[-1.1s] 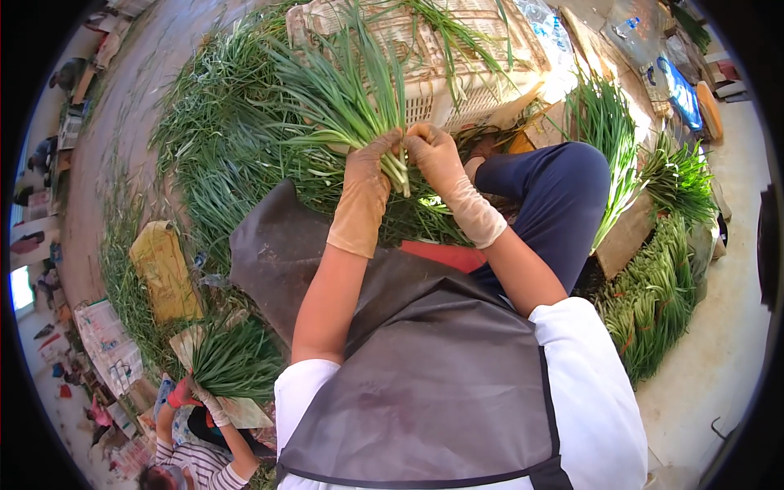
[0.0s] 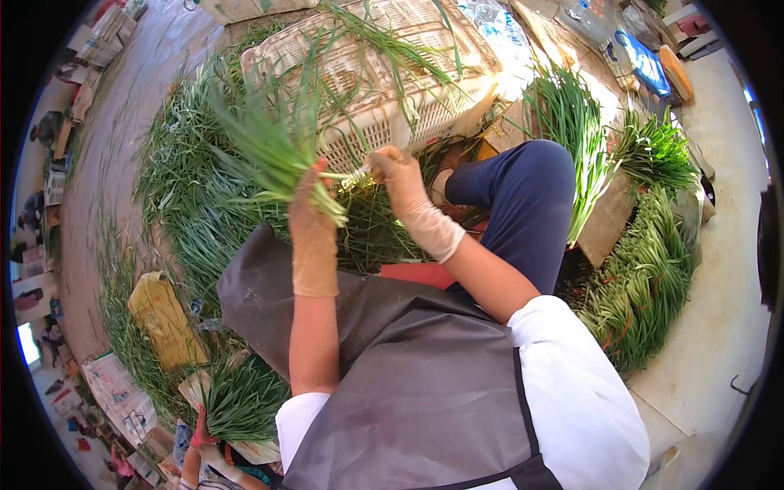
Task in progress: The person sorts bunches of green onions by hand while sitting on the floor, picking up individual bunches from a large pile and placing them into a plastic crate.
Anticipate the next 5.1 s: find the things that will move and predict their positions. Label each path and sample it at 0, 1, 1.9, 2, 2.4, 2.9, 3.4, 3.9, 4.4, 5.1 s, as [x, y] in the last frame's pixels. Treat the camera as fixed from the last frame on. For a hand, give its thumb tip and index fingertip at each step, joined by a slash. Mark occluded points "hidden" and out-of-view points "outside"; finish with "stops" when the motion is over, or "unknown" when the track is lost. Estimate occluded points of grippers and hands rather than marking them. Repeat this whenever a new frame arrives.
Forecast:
bunch of green onions: [282, 159] [299, 147] [195, 274] [194, 275] [230, 256] [223, 270] [216, 274] [186, 321] [144, 315] [211, 215]
left hand: [305, 170]/[311, 165] [330, 164]/[335, 160] [222, 323]/[228, 313] [223, 319]/[230, 302] [259, 303]/[261, 284] [263, 307]/[254, 284] [239, 306]/[242, 296] [199, 354]/[201, 344] [185, 342]/[177, 322] [240, 228]/[240, 220]
right hand: [370, 162]/[369, 170] [381, 145]/[387, 149] [357, 93]/[361, 96] [333, 128]/[341, 117] [277, 225]/[275, 211] [282, 258]/[277, 248] [309, 232]/[312, 219] [384, 63]/[372, 60] [245, 256]/[240, 216] [281, 203]/[302, 128]

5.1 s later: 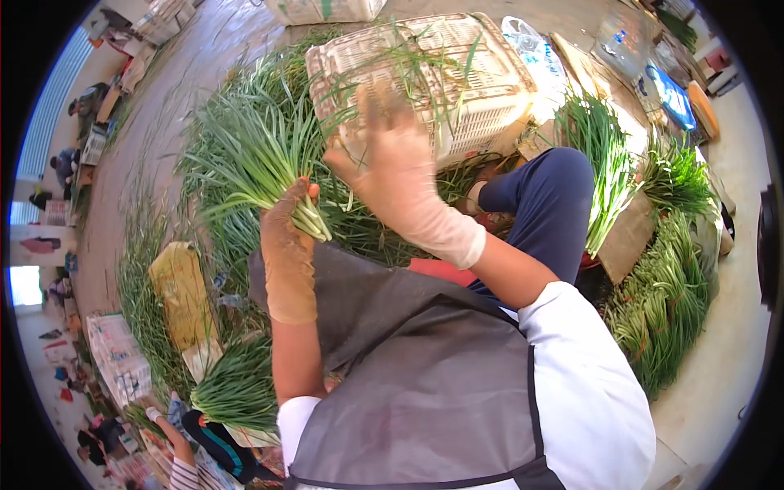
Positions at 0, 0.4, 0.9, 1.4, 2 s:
bunch of green onions: [272, 165] [326, 154] [287, 102] [328, 20] [206, 126]
left hand: [296, 181]/[296, 177] [380, 190]/[368, 176] [337, 100]/[326, 88] [382, 53]/[366, 47] [237, 114]/[236, 96]
right hand: [345, 154]/[375, 95] [336, 200]/[355, 151] [365, 159]/[364, 116] [368, 93]/[377, 49] [400, 121]/[413, 58]

